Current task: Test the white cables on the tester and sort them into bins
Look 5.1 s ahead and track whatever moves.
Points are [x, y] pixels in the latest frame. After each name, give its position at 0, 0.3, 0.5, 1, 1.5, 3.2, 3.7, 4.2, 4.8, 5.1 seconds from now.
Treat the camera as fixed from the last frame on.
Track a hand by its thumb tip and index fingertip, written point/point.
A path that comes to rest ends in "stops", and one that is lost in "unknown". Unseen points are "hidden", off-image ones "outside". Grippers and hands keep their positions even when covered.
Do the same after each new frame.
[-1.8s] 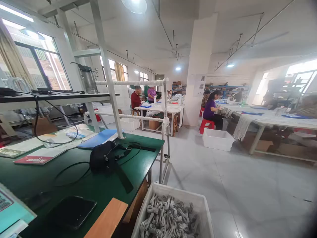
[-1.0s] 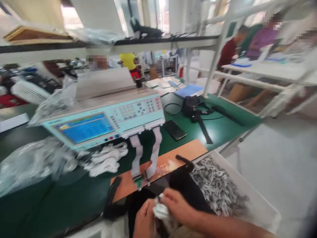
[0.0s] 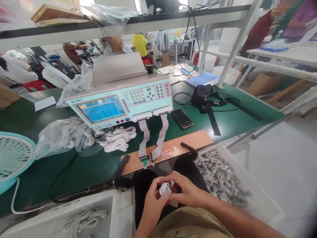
coiled white cable: [165, 190] [165, 197] [162, 199] [156, 183] [157, 183] hidden hidden [150, 182] [154, 183] [176, 189]
coiled white cable: hidden hidden hidden hidden hidden hidden hidden [97, 235] [142, 210] [149, 208]
left hand: [170, 190]/[166, 180] [163, 187]/[160, 191] [159, 183]/[160, 183] [150, 176]/[152, 174] [149, 177]/[150, 177] outside outside [98, 230]/[109, 196] [145, 197]/[149, 178] [152, 202]/[157, 184]
right hand: [171, 197]/[164, 183] [169, 191]/[168, 190] [165, 190]/[165, 192] [153, 170]/[155, 174] [153, 171]/[157, 174] unknown

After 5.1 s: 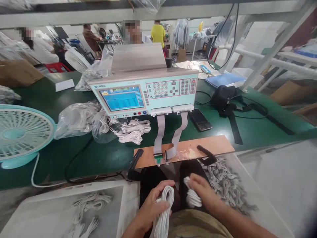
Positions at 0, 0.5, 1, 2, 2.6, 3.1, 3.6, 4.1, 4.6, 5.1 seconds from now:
coiled white cable: [164, 210] [190, 205] [188, 204] [170, 182] [170, 181] [169, 181] [168, 182] [168, 180] hidden hidden
coiled white cable: hidden hidden [170, 226] [164, 204] [152, 205] [160, 199] [165, 202] [170, 205] [177, 209] [174, 191]
left hand: [168, 205]/[171, 185] [188, 202]/[188, 179] [184, 193]/[182, 193] [164, 173]/[164, 172] [162, 170]/[163, 179] [161, 169]/[164, 173] unknown
right hand: [190, 180]/[195, 187] [188, 196]/[181, 188] [190, 205]/[181, 185] [168, 169]/[170, 175] [167, 165]/[167, 170] [167, 165]/[165, 170] [166, 169]/[166, 173] [166, 172]/[168, 175] [197, 191]/[196, 192] [174, 178]/[174, 182]

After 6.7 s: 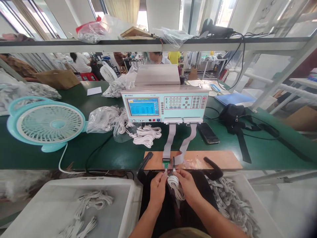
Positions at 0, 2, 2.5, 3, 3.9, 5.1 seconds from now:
coiled white cable: [175, 186] hidden [173, 187] [172, 187] [204, 204] hidden
coiled white cable: hidden hidden hidden outside [172, 217] [182, 204]
coiled white cable: hidden hidden hidden outside [165, 218] [163, 208]
left hand: [167, 173]/[169, 179] outside outside [82, 227]/[81, 228] [170, 198]/[173, 192] [175, 197]/[169, 194]

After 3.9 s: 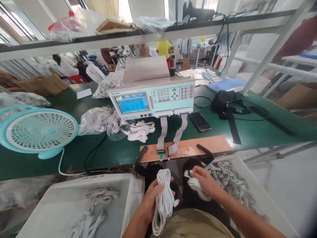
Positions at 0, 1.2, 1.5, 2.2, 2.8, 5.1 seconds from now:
coiled white cable: [168, 200] [176, 188] [174, 187] [170, 177] [168, 175] hidden
coiled white cable: [161, 202] [159, 194] [161, 188] [158, 184] [158, 181] [171, 209]
left hand: [164, 185]/[169, 179] [169, 184]/[164, 181] [171, 181]/[167, 179] [167, 170]/[164, 170] [163, 165]/[159, 166] [175, 184]/[174, 182]
right hand: [193, 173]/[196, 179] [176, 176]/[177, 181] [173, 176]/[173, 178] [169, 164]/[171, 169] [167, 162]/[169, 167] [214, 189]/[213, 189]

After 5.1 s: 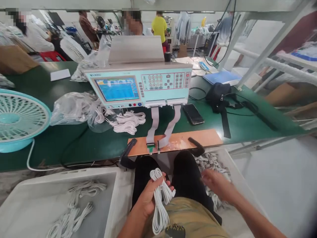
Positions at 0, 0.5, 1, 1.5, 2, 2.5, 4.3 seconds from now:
coiled white cable: [159, 202] [160, 204] [155, 203] [161, 175] [158, 168] stops
coiled white cable: [168, 194] [161, 195] [154, 196] [147, 197] [147, 189] [139, 186] [152, 178]
left hand: [164, 177]/[163, 175] [166, 176]/[168, 180] [163, 172]/[166, 182] [156, 167]/[157, 163] [155, 159]/[157, 162] [152, 159]/[151, 167] [153, 154]/[153, 159]
right hand: [202, 180]/[201, 180] [167, 194]/[167, 193] [163, 189]/[161, 185] [164, 171]/[164, 174] [158, 157]/[157, 162] stops

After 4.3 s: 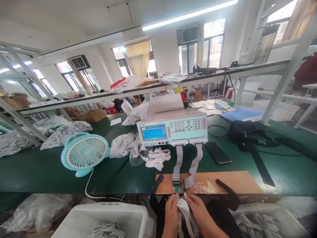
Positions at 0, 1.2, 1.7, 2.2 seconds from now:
coiled white cable: [180, 226] hidden hidden [190, 234]

